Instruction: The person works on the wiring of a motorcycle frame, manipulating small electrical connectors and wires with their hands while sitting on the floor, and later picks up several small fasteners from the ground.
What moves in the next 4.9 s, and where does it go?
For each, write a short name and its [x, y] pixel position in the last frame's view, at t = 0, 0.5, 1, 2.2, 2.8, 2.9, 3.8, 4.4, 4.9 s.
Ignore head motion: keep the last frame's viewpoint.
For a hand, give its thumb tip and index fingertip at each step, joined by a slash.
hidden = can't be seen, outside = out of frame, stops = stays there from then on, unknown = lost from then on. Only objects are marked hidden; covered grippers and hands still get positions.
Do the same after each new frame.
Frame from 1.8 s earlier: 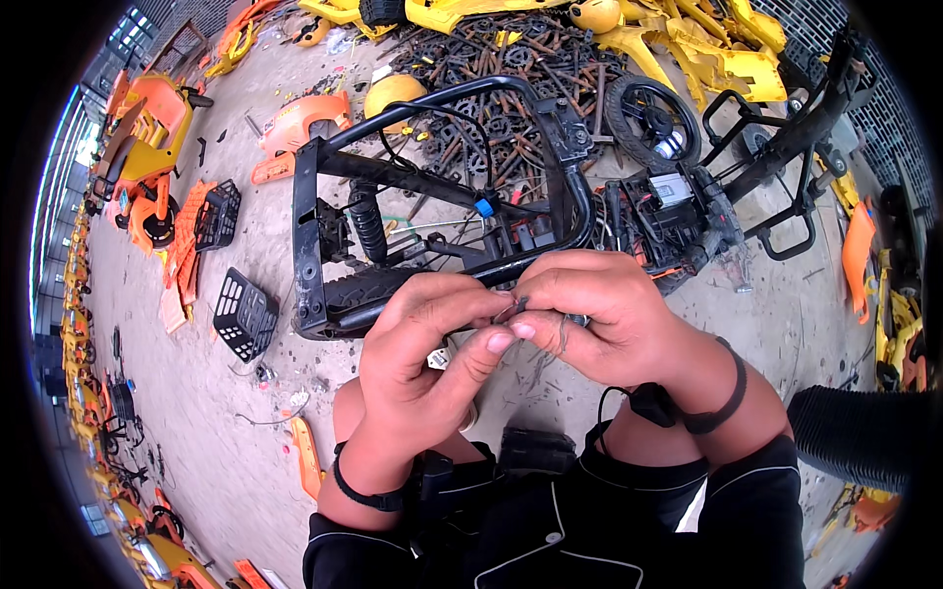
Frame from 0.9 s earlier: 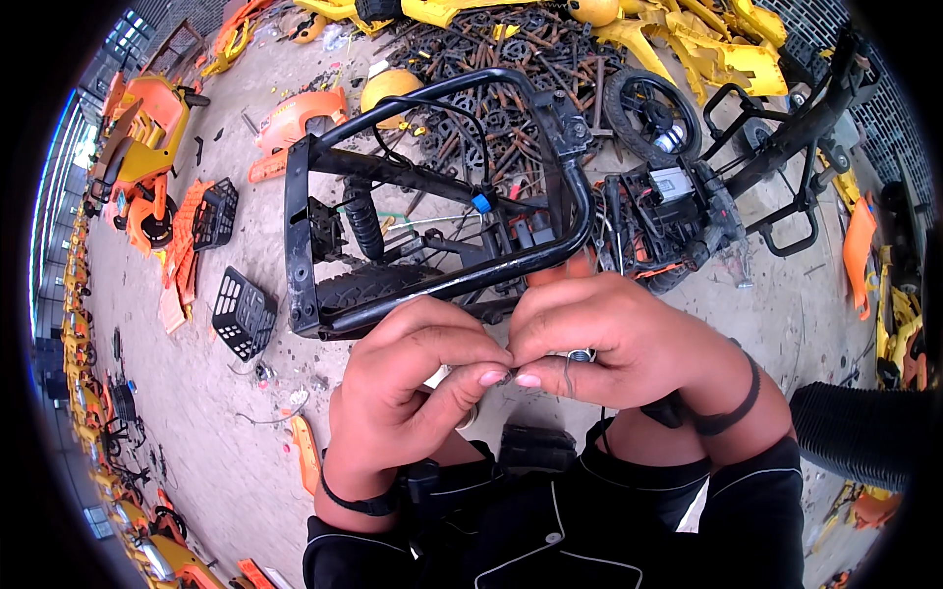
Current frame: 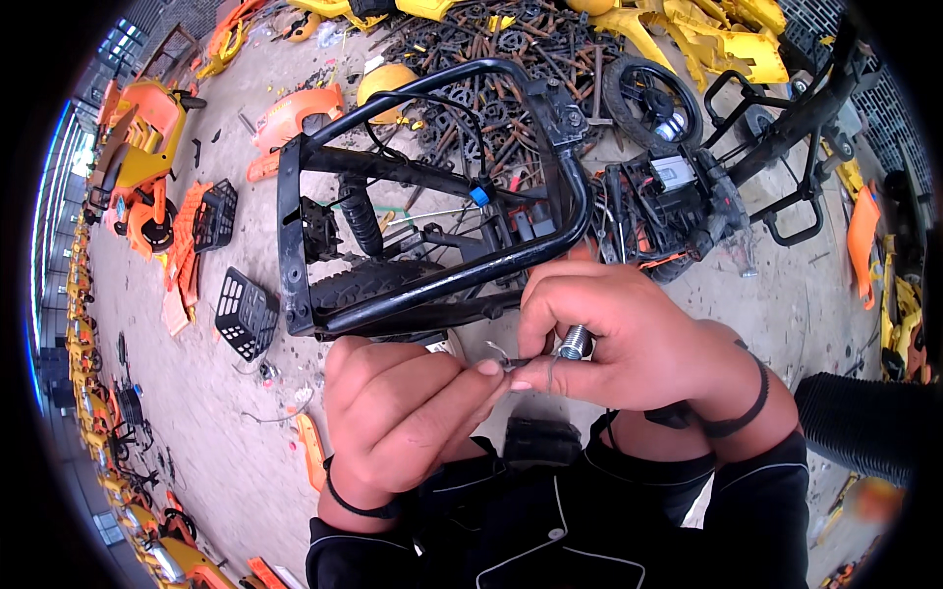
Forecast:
silver coil spring with wire tail: [575, 343] [572, 353] [528, 361] [554, 325] [569, 324] [568, 325] [567, 330] [543, 346] [526, 366]
short black cable with thin wire end: [514, 362] [512, 356] [499, 349] [484, 326] [488, 317] [487, 317] [490, 337] [492, 350] [492, 360]
left hand: [490, 380]/[491, 368] [487, 369]/[478, 350] [479, 364]/[468, 348] [456, 344]/[444, 329] [500, 369]/[462, 281] [499, 367]/[464, 284] [474, 342]/[464, 331] [480, 356]/[473, 341] [477, 371]/[475, 350]
right hand: [522, 386]/[541, 353] [534, 356]/[543, 331] [541, 358]/[532, 329] [501, 341]/[505, 320] [508, 334]/[503, 314] [508, 335]/[503, 315] [508, 348]/[513, 327] [519, 343]/[510, 336] [546, 360]/[526, 342]

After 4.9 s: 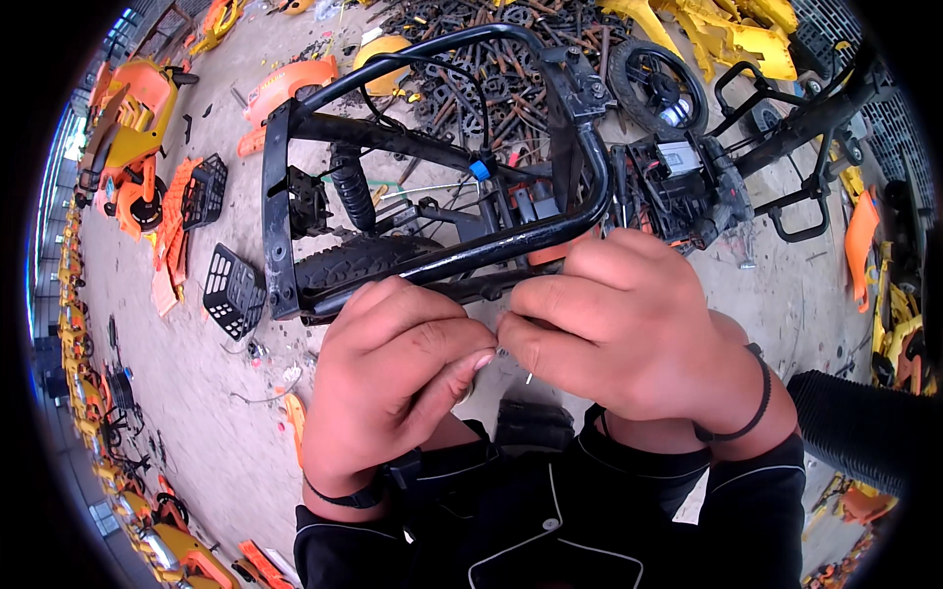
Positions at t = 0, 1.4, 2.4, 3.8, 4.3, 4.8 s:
silver coil spring with wire tail: [535, 358] [573, 327] [572, 332] [603, 302] [594, 335] [610, 309]
short black cable with thin wire end: [498, 350] [511, 332] [527, 320] [509, 304] [512, 341] [513, 308]
left hand: [480, 361]/[480, 339] [480, 327]/[469, 305] [491, 347]/[514, 325] [475, 324]/[492, 312] [492, 357]/[486, 338] [487, 336]/[475, 309]
right hand: [556, 351]/[536, 331] [505, 358]/[542, 326] [535, 326]/[543, 315] [525, 318]/[519, 303] [539, 331]/[536, 320] [532, 315]/[531, 307]

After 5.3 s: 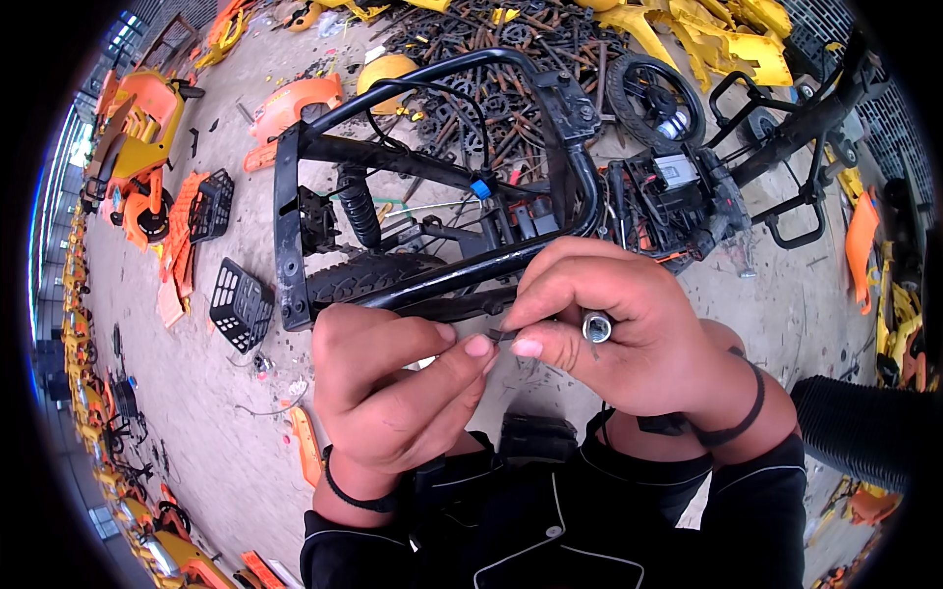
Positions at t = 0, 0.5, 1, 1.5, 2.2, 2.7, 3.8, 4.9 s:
silver coil spring with wire tail: [597, 327] [603, 354] [595, 330] [584, 329] [586, 321] [581, 320] [598, 289] [612, 243]
short black cable with thin wire end: [502, 334] [510, 351] [504, 326] [499, 340] [497, 322] [491, 314] [505, 276] [495, 280]
left hand: [479, 357]/[483, 344] [487, 371]/[469, 344] [496, 352]/[484, 330] [484, 355]/[462, 341] [496, 349]/[460, 278] [491, 350]/[452, 274] [527, 350]/[497, 260] [481, 301]/[474, 271]
right hand: [518, 350]/[522, 331] [531, 348]/[527, 327] [523, 336]/[521, 323] [512, 353]/[519, 324] [512, 340]/[511, 319] [506, 331]/[510, 312] [512, 309]/[506, 287] [577, 271]/[584, 207]

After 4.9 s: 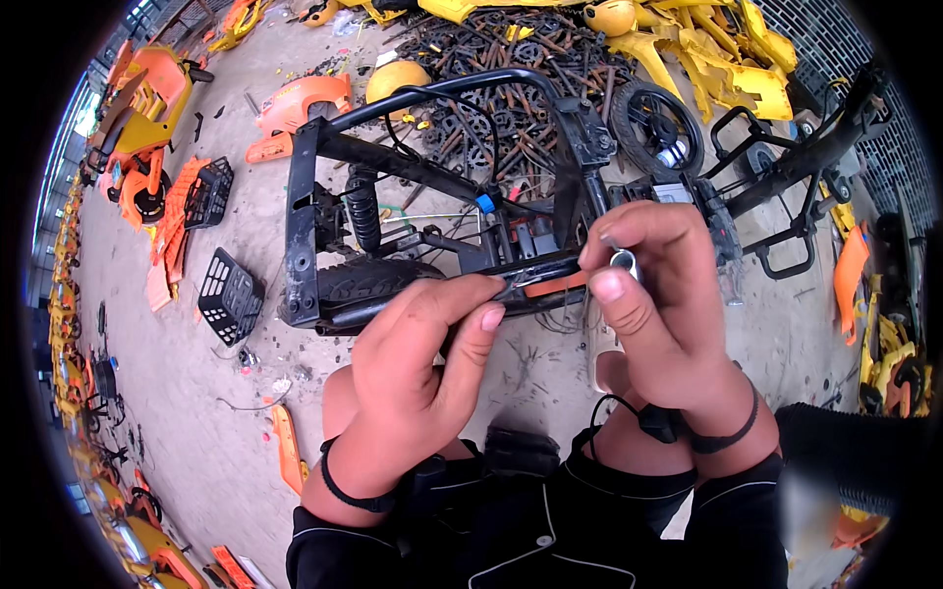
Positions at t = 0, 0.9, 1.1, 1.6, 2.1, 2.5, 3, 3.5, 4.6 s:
silver coil spring with wire tail: [623, 265] [627, 325] [610, 337] [604, 348] [592, 359] [603, 355] [609, 355] [584, 365] [563, 364]
short black cable with thin wire end: [510, 292] [520, 286] [528, 290] [529, 295] [520, 307] [528, 308] [536, 310] [527, 308] [506, 311]
left hand: [494, 311]/[492, 282] [502, 309]/[498, 282] [509, 316]/[503, 288] [518, 335]/[509, 294] [512, 326]/[514, 282] [519, 330]/[518, 287] [532, 331]/[534, 285] [522, 329]/[519, 296] [499, 328]/[490, 303]
right hand: [590, 289]/[601, 230] [563, 311]/[559, 264] [555, 305]/[550, 270] [563, 307]/[553, 284] [544, 322]/[540, 298] [545, 326]/[541, 296] [556, 331]/[555, 313] [548, 331]/[555, 315] [525, 338]/[528, 313]

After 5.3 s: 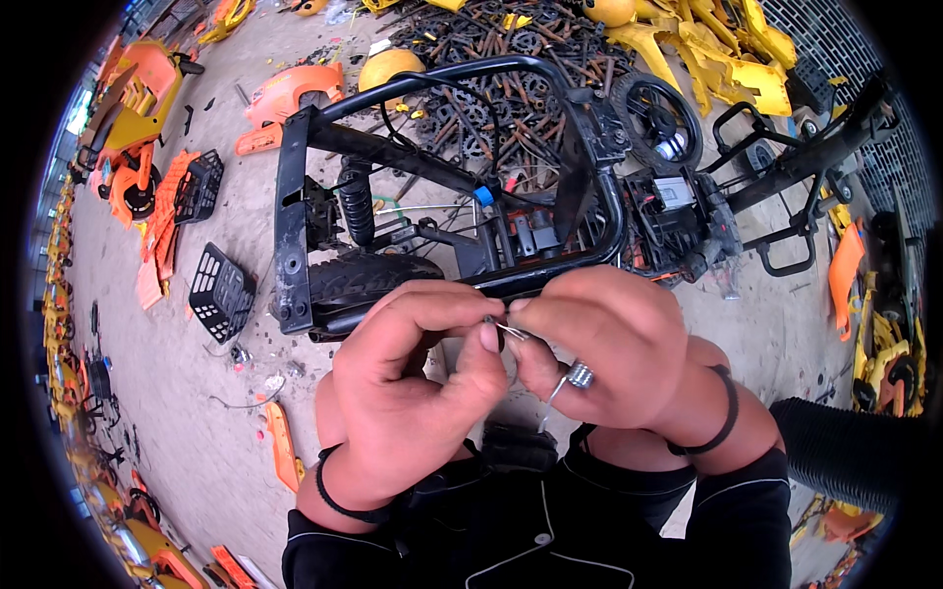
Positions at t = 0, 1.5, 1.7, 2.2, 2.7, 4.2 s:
silver coil spring with wire tail: [579, 375] [591, 365] [604, 344] [601, 328] [610, 337] [605, 349]
short black cable with thin wire end: [495, 322] [499, 340] [507, 342] [527, 354] [510, 341] [515, 335]
left hand: [492, 339]/[487, 310] [486, 346]/[490, 329] [498, 349]/[498, 333] [498, 354]/[501, 343] [498, 352]/[502, 335] [492, 356]/[496, 339]
right hand: [513, 354]/[533, 317] [505, 365]/[517, 351] [518, 363]/[520, 360] [554, 348]/[535, 371] [525, 357]/[530, 340] [525, 341]/[533, 320]

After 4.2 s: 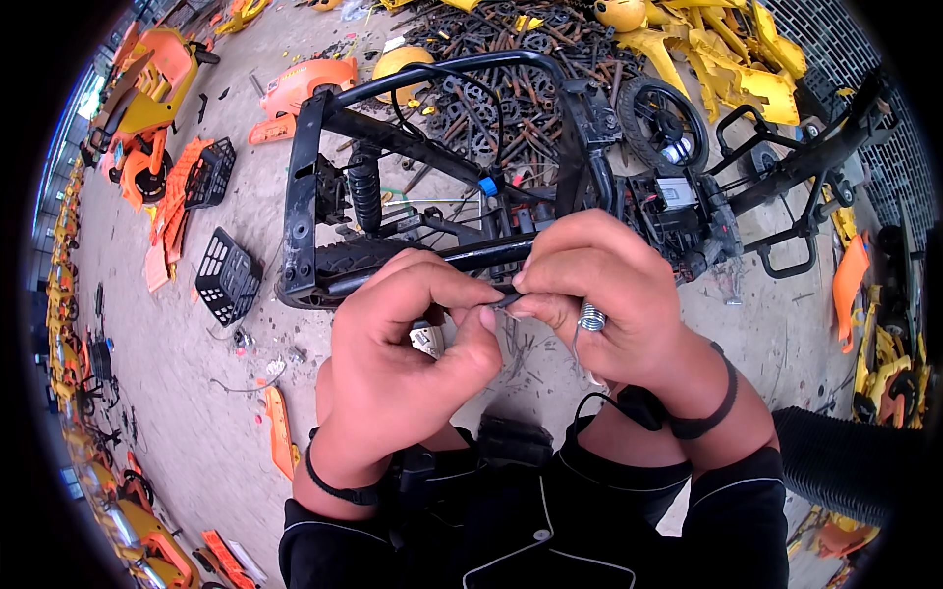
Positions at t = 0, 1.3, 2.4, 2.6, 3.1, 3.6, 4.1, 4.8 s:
silver coil spring with wire tail: [592, 317] [598, 298] [597, 341] [596, 346] [586, 340] [599, 313] [599, 312] [661, 274]
short black cable with thin wire end: [505, 300] [522, 308] [513, 321] [510, 320] [501, 314] [509, 293] [513, 286] [478, 272]
left hand: [483, 321]/[487, 304] [507, 328]/[499, 315] [495, 338]/[478, 316] [494, 336]/[483, 322] [490, 328]/[483, 316] [503, 312]/[489, 290] [506, 311]/[497, 282] [459, 284]/[456, 263]
right hand: [515, 307]/[523, 284] [516, 321]/[525, 304] [513, 323]/[515, 313] [528, 321]/[515, 312] [520, 319]/[509, 301] [509, 304]/[512, 279] [514, 297]/[519, 269] [588, 250]/[596, 231]

